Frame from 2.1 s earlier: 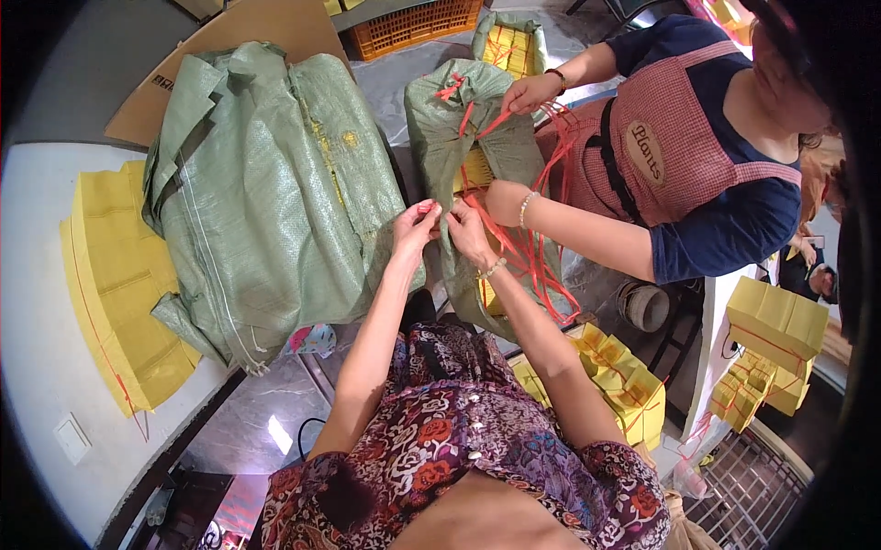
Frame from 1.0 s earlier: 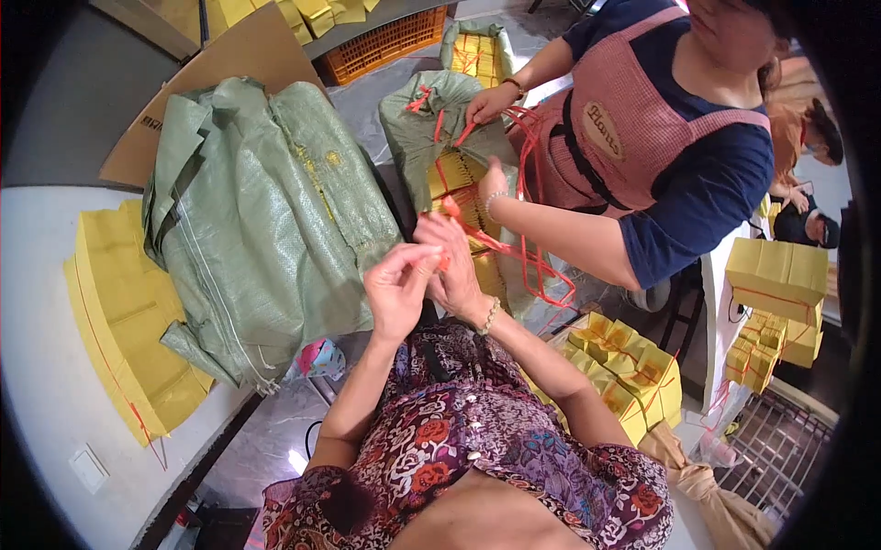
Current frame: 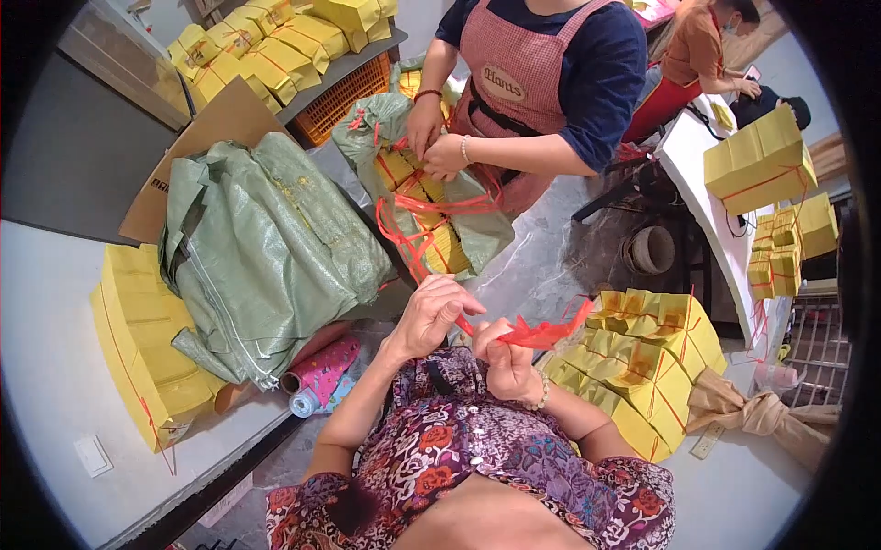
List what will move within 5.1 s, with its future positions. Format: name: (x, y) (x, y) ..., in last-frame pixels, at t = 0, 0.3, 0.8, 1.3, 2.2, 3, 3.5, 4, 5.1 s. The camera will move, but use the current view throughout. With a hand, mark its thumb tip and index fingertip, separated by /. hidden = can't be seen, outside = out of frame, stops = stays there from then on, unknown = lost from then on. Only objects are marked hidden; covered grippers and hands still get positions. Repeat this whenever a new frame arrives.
red plastic string: (454, 313) (437, 285) (374, 302) (295, 275) (309, 253) (378, 226) stops
left hand: (461, 304)/(476, 304) (448, 303)/(472, 291) (242, 308)/(246, 319) (95, 479)/(107, 489) (73, 436)/(78, 439) (439, 235)/(437, 247) (439, 250)/(433, 258) (449, 206)/(453, 212) (456, 188)/(460, 191)
right hand: (488, 341)/(476, 352) (462, 315)/(455, 327) (410, 274)/(405, 258) (454, 208)/(452, 185) (373, 194)/(369, 185) (436, 287)/(418, 282) (480, 223)/(479, 204) (459, 209)/(455, 207) (465, 214)/(461, 208)

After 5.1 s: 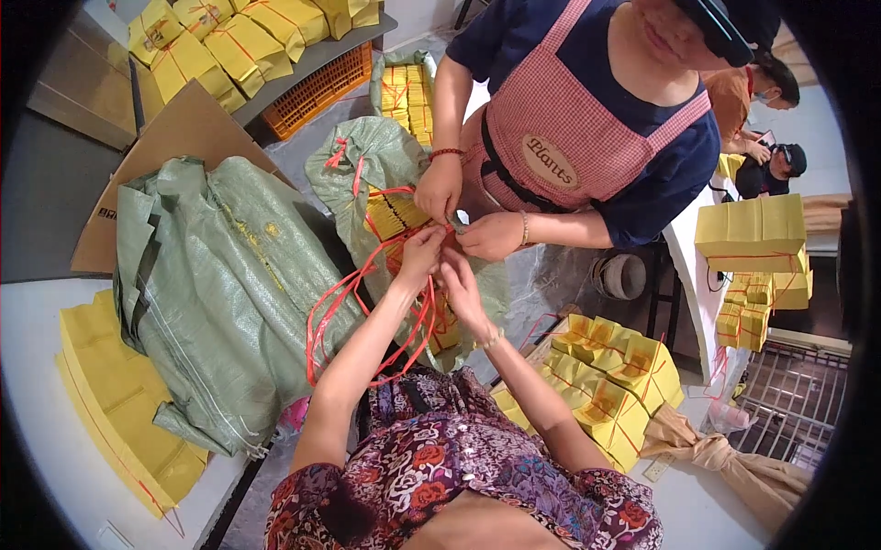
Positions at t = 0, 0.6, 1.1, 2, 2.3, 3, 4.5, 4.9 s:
red plastic string: (361, 275) (382, 283) (394, 292) (438, 287) (437, 272) (452, 270) (467, 195) (463, 195)
left hand: (441, 230)/(446, 233) (446, 234)/(448, 233) (460, 229)/(458, 233) (454, 221)/(458, 232) (442, 221)/(452, 239) (453, 217)/(459, 234) (425, 209)/(427, 200) (454, 229)/(458, 222)
right hand: (450, 262)/(445, 252) (457, 312)/(453, 303) (485, 210)/(483, 200) (458, 353)/(455, 345) (464, 320)/(471, 305) (510, 229)/(507, 222) (484, 228)/(502, 203) (477, 220)/(468, 218)

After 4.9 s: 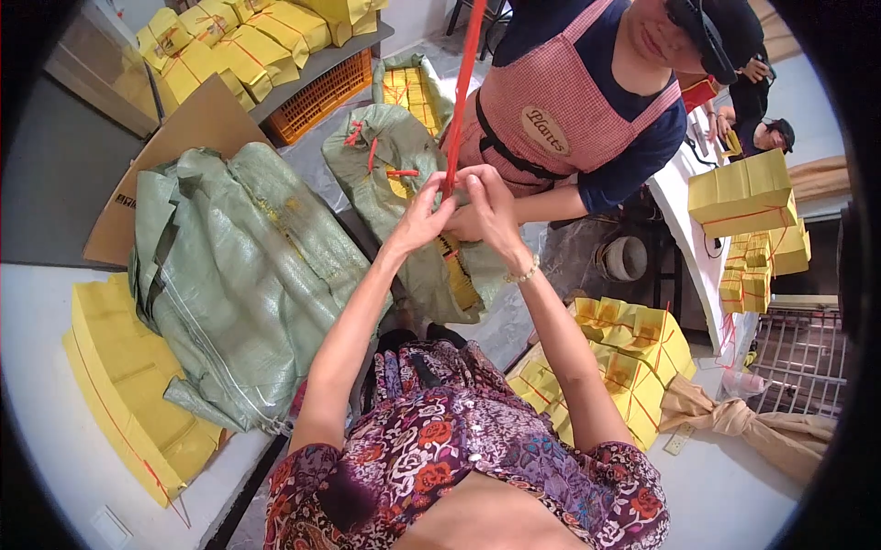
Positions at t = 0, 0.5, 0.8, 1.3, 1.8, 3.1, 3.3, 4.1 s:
red plastic string: (453, 158) (457, 119) (475, 65) (447, 24) (440, 168) (453, 354) (443, 354) (478, 300)
left hand: (448, 191)/(450, 185) (458, 125)/(466, 131) (492, 71)/(504, 65) (501, 98)/(516, 66) (425, 256)/(404, 242) (360, 345)/(364, 328) (326, 354)/(331, 347) (391, 199)/(385, 199)
right hand: (467, 178)/(459, 178) (458, 204)/(456, 195) (448, 205)/(453, 186) (451, 165)/(445, 171) (462, 239)/(456, 255) (492, 343)/(498, 340) (510, 338)/(515, 335) (459, 298)/(466, 291)

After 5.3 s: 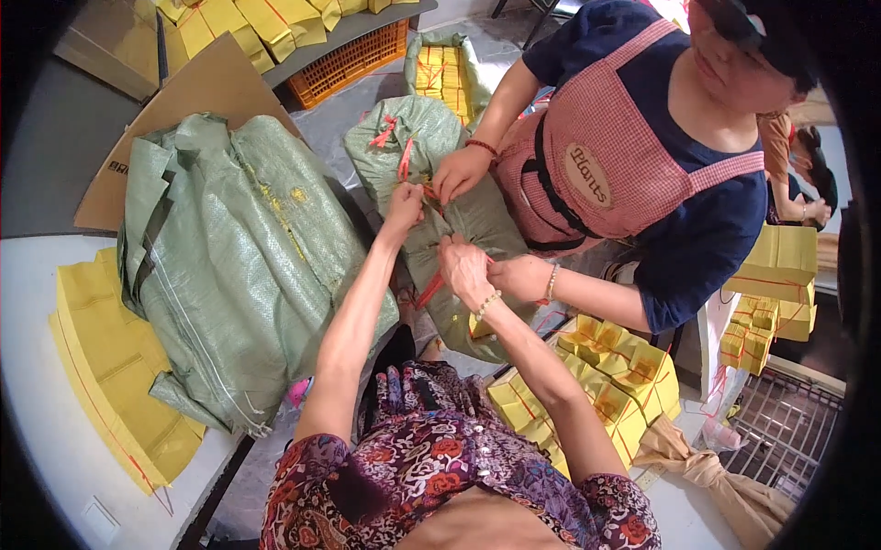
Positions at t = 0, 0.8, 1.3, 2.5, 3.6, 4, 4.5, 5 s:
red plastic string: (434, 286) (433, 269) (476, 257) (444, 246) (464, 238) (436, 257) (434, 256) (467, 334)
left hand: (418, 183)/(420, 196) (442, 213)/(442, 215) (451, 226)/(452, 222) (417, 195)/(405, 185) (420, 201)/(415, 207) (416, 184)/(417, 191) (431, 191)/(433, 195) (433, 224)/(435, 219)
right hand: (443, 248)/(448, 249) (448, 227)/(458, 228) (442, 192)/(451, 190) (447, 213)/(445, 221) (446, 212)/(436, 213) (447, 250)/(443, 246) (439, 249)/(438, 240) (469, 331)/(474, 329)

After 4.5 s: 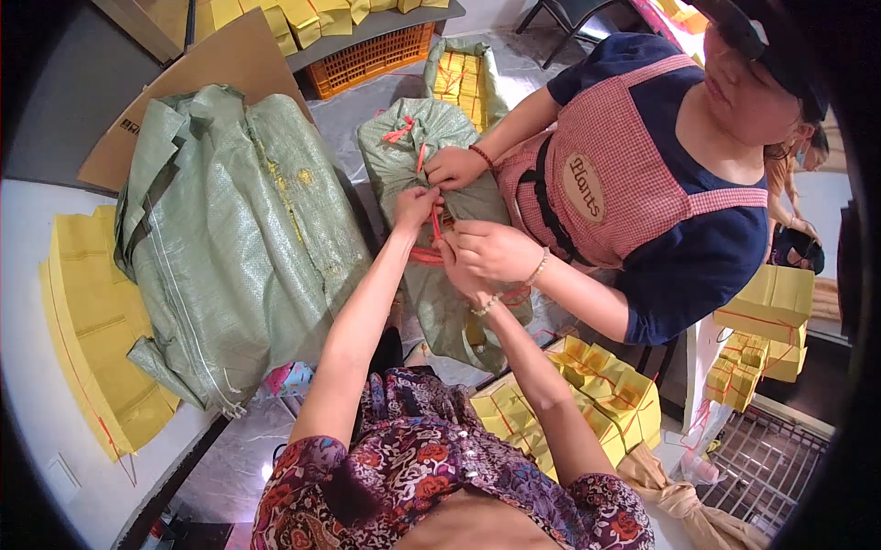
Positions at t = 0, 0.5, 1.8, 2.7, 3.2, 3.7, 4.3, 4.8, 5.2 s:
red plastic string: (434, 253) (458, 335) (457, 383) (450, 334) (435, 345) (431, 345) (428, 347) (431, 333) (424, 358)
left hand: (438, 189)/(439, 194) (436, 222)/(439, 217) (337, 330)/(344, 327) (427, 369)/(423, 352) (412, 342)/(430, 326) (415, 343)/(425, 337) (392, 301)/(401, 289) (389, 321)/(423, 332) (352, 277)/(372, 274)
right hand: (439, 247)/(440, 239) (460, 331)/(465, 330) (539, 386)/(545, 390) (451, 358)/(457, 355) (443, 369)/(450, 368) (435, 372)/(431, 371) (437, 377)/(434, 380) (444, 364)/(445, 363) (452, 385)/(454, 386)

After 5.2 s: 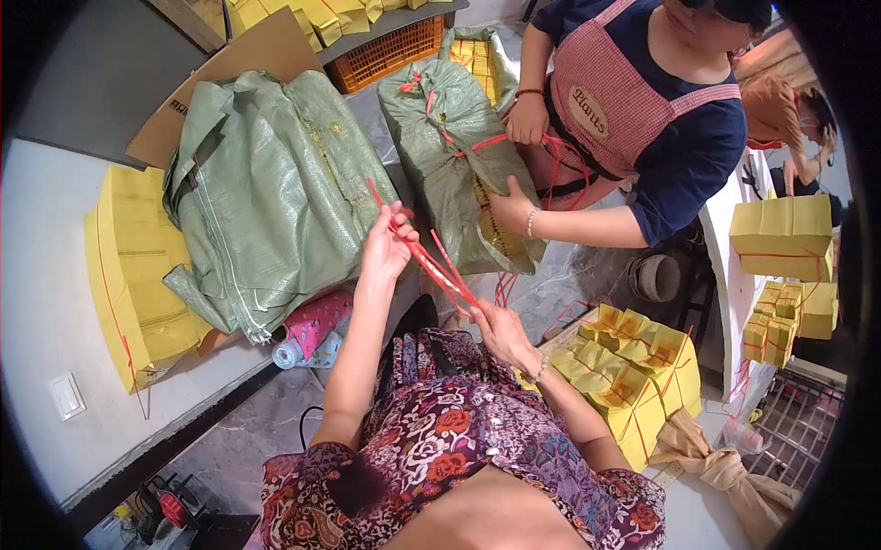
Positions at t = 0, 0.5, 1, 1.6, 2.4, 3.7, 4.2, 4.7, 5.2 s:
red plastic string: (449, 282) (453, 254) (447, 254) (458, 228) (462, 201) (502, 264) (494, 235) (489, 257) (497, 272)
left hand: (381, 207)/(400, 206) (422, 237)/(431, 241) (440, 238)/(455, 234) (454, 246)/(458, 236) (440, 258)/(451, 248) (483, 227)/(468, 201) (468, 244)/(460, 230) (466, 245)/(468, 235) (430, 240)/(436, 236)
right hand: (477, 309)/(479, 314) (485, 254)/(473, 248) (456, 277)/(455, 279) (453, 227)/(440, 236) (455, 195)/(447, 220) (513, 276)/(507, 293) (502, 248)/(498, 263) (490, 268)/(499, 270) (497, 283)/(504, 280)

